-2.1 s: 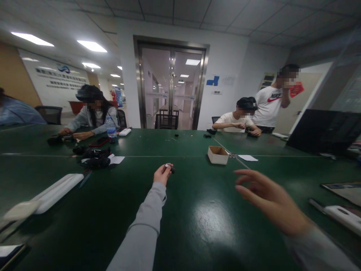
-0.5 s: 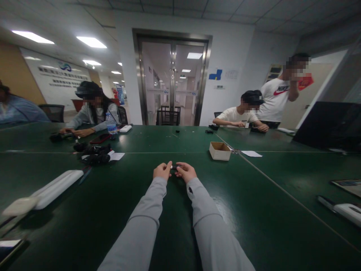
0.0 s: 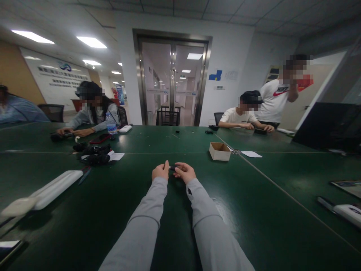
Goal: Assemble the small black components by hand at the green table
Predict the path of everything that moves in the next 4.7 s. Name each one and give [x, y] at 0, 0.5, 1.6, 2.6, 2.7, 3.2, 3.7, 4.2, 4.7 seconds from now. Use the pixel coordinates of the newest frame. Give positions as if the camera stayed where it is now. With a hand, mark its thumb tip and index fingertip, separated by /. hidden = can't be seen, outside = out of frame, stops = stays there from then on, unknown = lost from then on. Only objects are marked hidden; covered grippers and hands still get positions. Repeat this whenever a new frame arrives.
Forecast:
left hand: [168, 161]/[169, 171] [168, 161]/[169, 171] [173, 164]/[171, 165] [172, 166]/[171, 163] [171, 165]/[171, 163] [170, 166]/[173, 164] stops

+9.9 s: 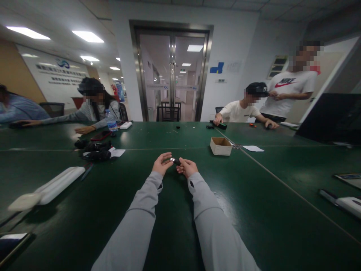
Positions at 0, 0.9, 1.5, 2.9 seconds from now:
left hand: [174, 162]/[171, 155] [173, 160]/[172, 159] [170, 158]/[167, 168] [172, 159]/[172, 156]
right hand: [179, 158]/[179, 162] [177, 160]/[177, 161] [174, 168]/[175, 162] [176, 167]/[178, 161]

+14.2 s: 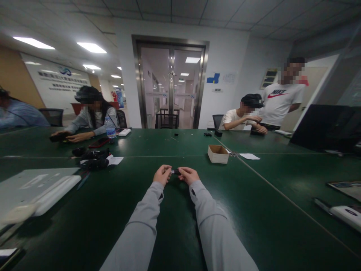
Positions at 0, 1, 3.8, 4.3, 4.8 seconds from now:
small black component with a silver metal part: [175, 172] [175, 171] [169, 174] [169, 176] [172, 171]
left hand: [171, 169]/[171, 168] [172, 169]/[173, 168] [174, 176]/[172, 174] [175, 177]/[173, 175] [174, 170]/[173, 167]

